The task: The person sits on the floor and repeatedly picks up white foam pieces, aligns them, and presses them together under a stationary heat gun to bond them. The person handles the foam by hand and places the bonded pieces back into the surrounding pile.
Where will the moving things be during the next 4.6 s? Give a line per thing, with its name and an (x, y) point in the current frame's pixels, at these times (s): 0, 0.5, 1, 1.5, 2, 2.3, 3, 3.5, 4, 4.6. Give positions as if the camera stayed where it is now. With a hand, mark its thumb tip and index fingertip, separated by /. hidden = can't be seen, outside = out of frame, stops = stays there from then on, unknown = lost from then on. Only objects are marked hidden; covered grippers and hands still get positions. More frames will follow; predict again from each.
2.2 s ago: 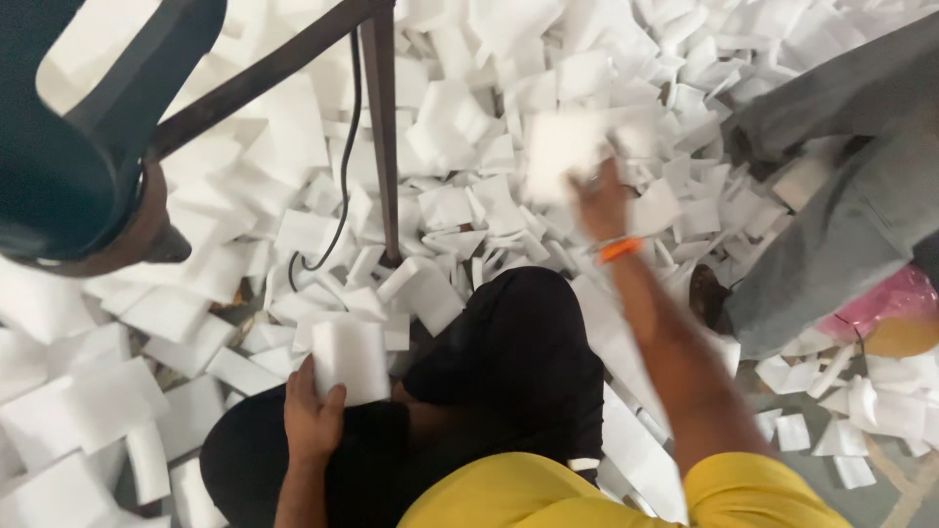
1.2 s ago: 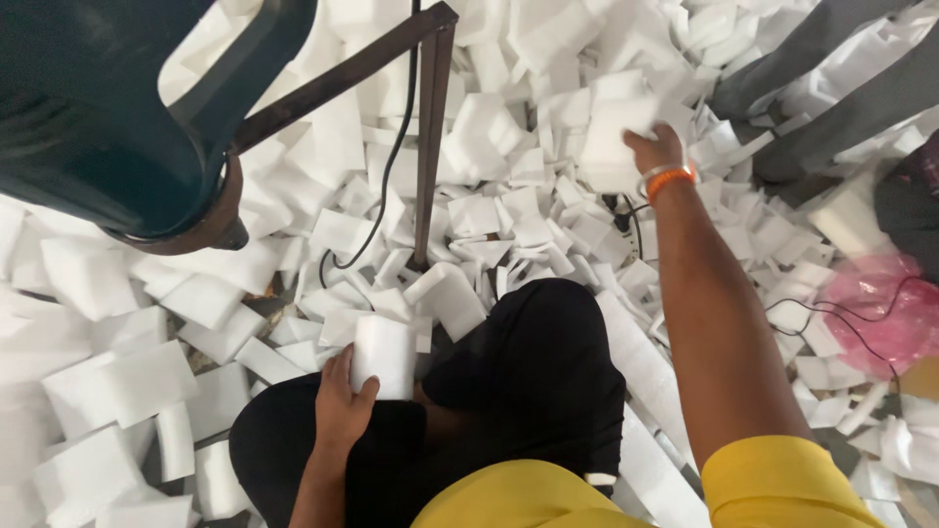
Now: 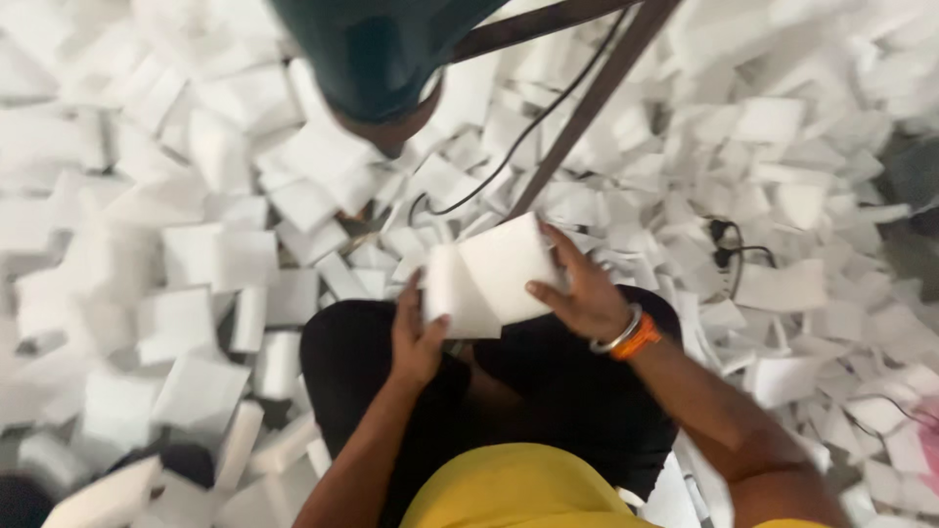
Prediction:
small white foam slab: (452, 293) (440, 305) (438, 313) (440, 302) (437, 312) (433, 316) (428, 320) (430, 306) (428, 303) (422, 291)
L-shaped white foam piece: (512, 268) (487, 292) (490, 298) (493, 293) (489, 302) (486, 305) (480, 311) (481, 298) (481, 294) (475, 280)
left hand: (444, 323)/(417, 276) (437, 304)/(455, 287) (455, 318)/(438, 269) (459, 308)/(418, 253) (457, 314)/(419, 262) (454, 319)/(419, 268) (443, 322)/(414, 277) (443, 307)/(409, 263) (441, 301)/(411, 258) (417, 281)/(412, 251)
right hand: (527, 295)/(546, 229) (496, 301)/(527, 240) (501, 306)/(524, 246) (508, 295)/(525, 244) (504, 304)/(520, 254) (500, 307)/(516, 258) (492, 311)/(511, 264) (493, 299)/(511, 251) (494, 293)/(512, 246) (493, 272)/(503, 236)

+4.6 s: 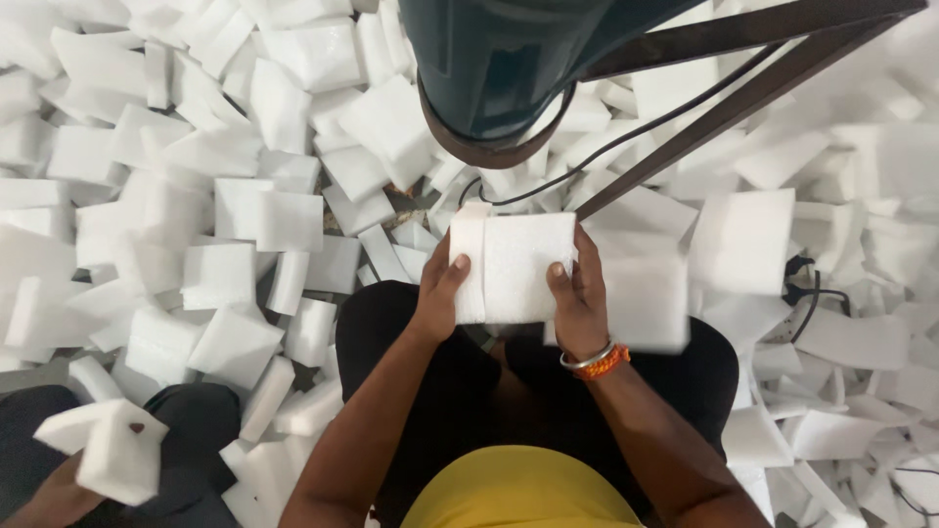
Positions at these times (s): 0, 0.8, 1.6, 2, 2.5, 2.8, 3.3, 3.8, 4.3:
small white foam slab: (468, 265) (450, 185) (464, 280) (443, 278) (465, 200) (461, 162) (455, 208) (475, 255) (452, 220)
L-shaped white foam piece: (530, 267) (510, 193) (521, 274) (505, 275) (524, 203) (516, 172) (514, 204) (531, 255) (517, 238)
left hand: (466, 256)/(463, 218) (414, 140)/(439, 117) (484, 301)/(453, 226) (474, 311)/(433, 230) (457, 209)/(448, 164) (445, 120)/(436, 78) (449, 214)/(434, 170) (495, 317)/(456, 252) (444, 237)/(433, 212)
right hand: (554, 264)/(570, 223) (545, 144)/(562, 95) (553, 250)/(545, 225) (543, 271)/(551, 223) (556, 178)/(554, 148) (558, 102)/(558, 74) (526, 179)/(556, 142) (551, 239)/(570, 205) (534, 252)/(564, 196)

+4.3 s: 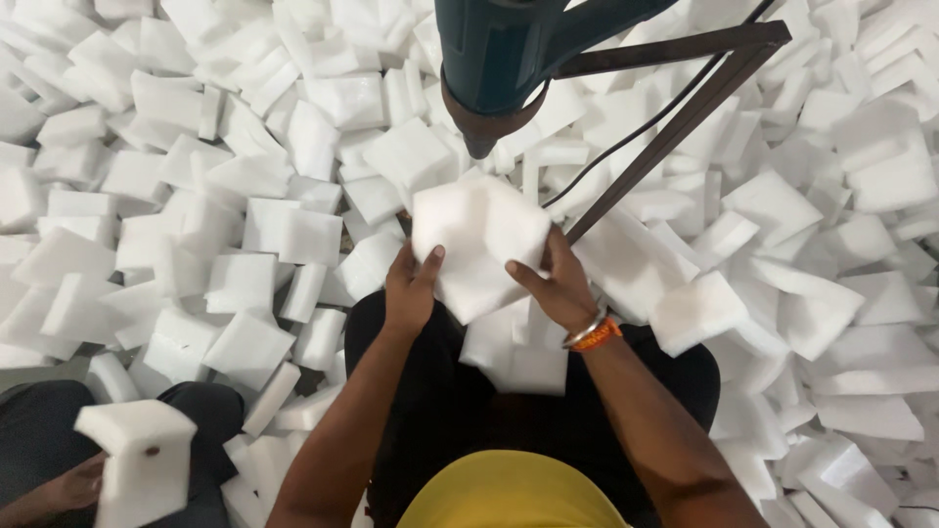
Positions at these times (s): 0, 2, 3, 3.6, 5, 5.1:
L-shaped white foam piece: hidden (549, 300) (566, 330) (543, 307) (523, 297) (527, 297)
small white foam slab: (304, 293) (304, 293) (304, 293) (294, 273) (454, 271) (457, 271)
left hand: (438, 249)/(430, 232) outside (363, 366)/(333, 345) (317, 313)/(319, 305) (489, 311)/(455, 247) (491, 309)/(456, 249)
right hand: (511, 257)/(536, 213) (596, 281)/(598, 266) (581, 315)/(580, 310) (566, 329)/(561, 300) (533, 306)/(557, 249) (537, 301)/(556, 249)

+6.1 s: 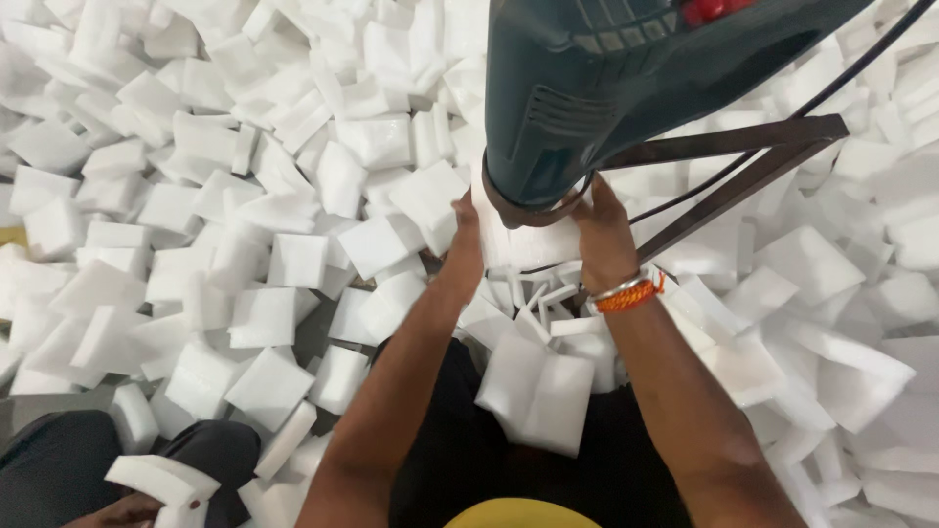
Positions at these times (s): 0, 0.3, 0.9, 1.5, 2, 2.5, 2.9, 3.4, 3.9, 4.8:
L-shaped white foam piece: (540, 242) (536, 294) (554, 341) (563, 324) (543, 253) (541, 261) (538, 329) (492, 341) (514, 280) hidden
small white foam slab: (487, 227) (488, 301) (501, 341) (510, 324) (493, 245) (492, 259) (496, 329) (457, 344) (457, 271) hidden
left hand: (461, 198)/(476, 179) (481, 291)/(469, 253) (529, 412)/(488, 312) (504, 319)/(490, 280) (478, 218)/(471, 185) (481, 249)/(471, 211) (483, 325)/(478, 287) (463, 361)/(435, 326) (463, 285)/(445, 279) (235, 372)/(171, 335)
right hand: (567, 198)/(572, 165) (550, 279)/(562, 240) (591, 301)/(564, 291) (574, 310)/(593, 269) (568, 203)/(571, 178) (549, 236)/(555, 212) (536, 313)/(542, 293) (529, 345)/(532, 299) (526, 289)/(542, 269) (545, 329)/(545, 316)

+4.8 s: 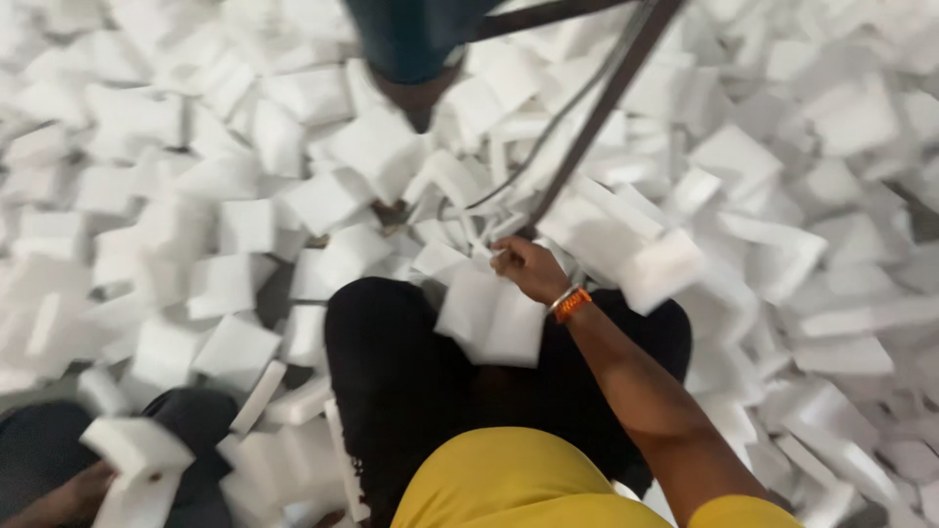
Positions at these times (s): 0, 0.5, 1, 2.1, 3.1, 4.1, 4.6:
L-shaped white foam piece: (491, 315) (518, 322) (505, 295) (534, 318) (538, 389) (507, 293) (517, 301)
small white foam slab: (305, 334) (305, 334) (305, 334) (305, 334) (333, 342) (462, 306) (464, 294)
left hand: (162, 323)/(88, 294) (492, 368)/(496, 304) (473, 304)/(432, 263) (463, 301)/(481, 300) (350, 343)/(318, 338) (471, 300)/(456, 264) (482, 304)/(443, 255)
right hand: (495, 261)/(496, 250) (548, 327)/(554, 308) (520, 337)/(530, 307) (537, 318)/(537, 303) (567, 400)/(552, 368) (513, 319)/(544, 251) (529, 311)/(552, 259)

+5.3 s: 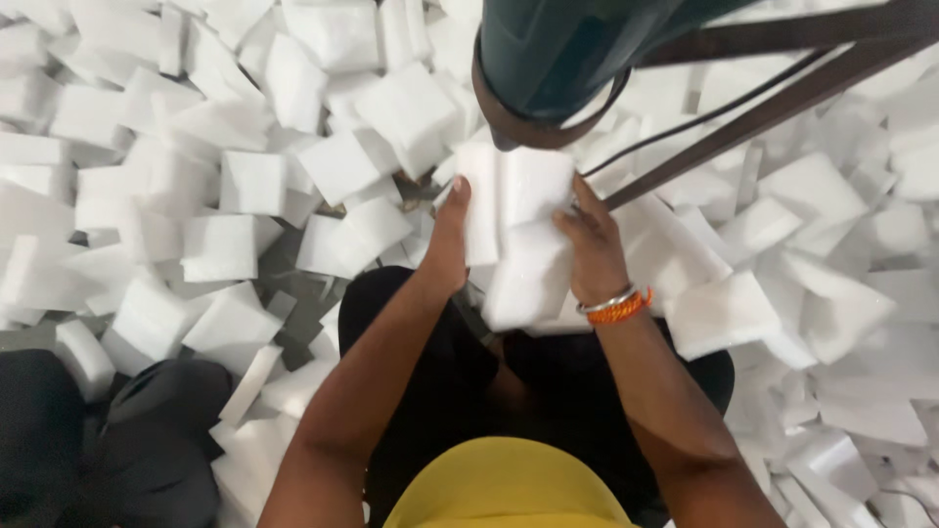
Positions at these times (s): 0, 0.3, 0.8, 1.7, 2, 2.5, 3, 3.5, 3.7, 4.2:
L-shaped white foam piece: (534, 227) (535, 200) (534, 245) (531, 280) (533, 276) (533, 266) (521, 194) (529, 140) (519, 145) (539, 237)
small white foam slab: (478, 202) (476, 143) (478, 231) (465, 265) (478, 291) (481, 280) (466, 200) (482, 124) (477, 142) (487, 256)
left hand: (458, 178)/(493, 170) (446, 93)/(476, 71) (459, 198)/(455, 161) (483, 323)/(438, 216) (486, 300)/(447, 226) (483, 287)/(446, 225) (459, 194)/(436, 143) (444, 64)/(441, 13) (447, 103)/(431, 60) (485, 279)/(455, 205)
right hand: (558, 214)/(569, 172) (574, 151)/(593, 89) (543, 254)/(589, 189) (550, 306)/(578, 220) (536, 313)/(580, 226) (540, 258)/(564, 216) (536, 170)/(541, 149) (572, 52)/(579, 35) (542, 85)/(584, 44) (548, 254)/(582, 197)

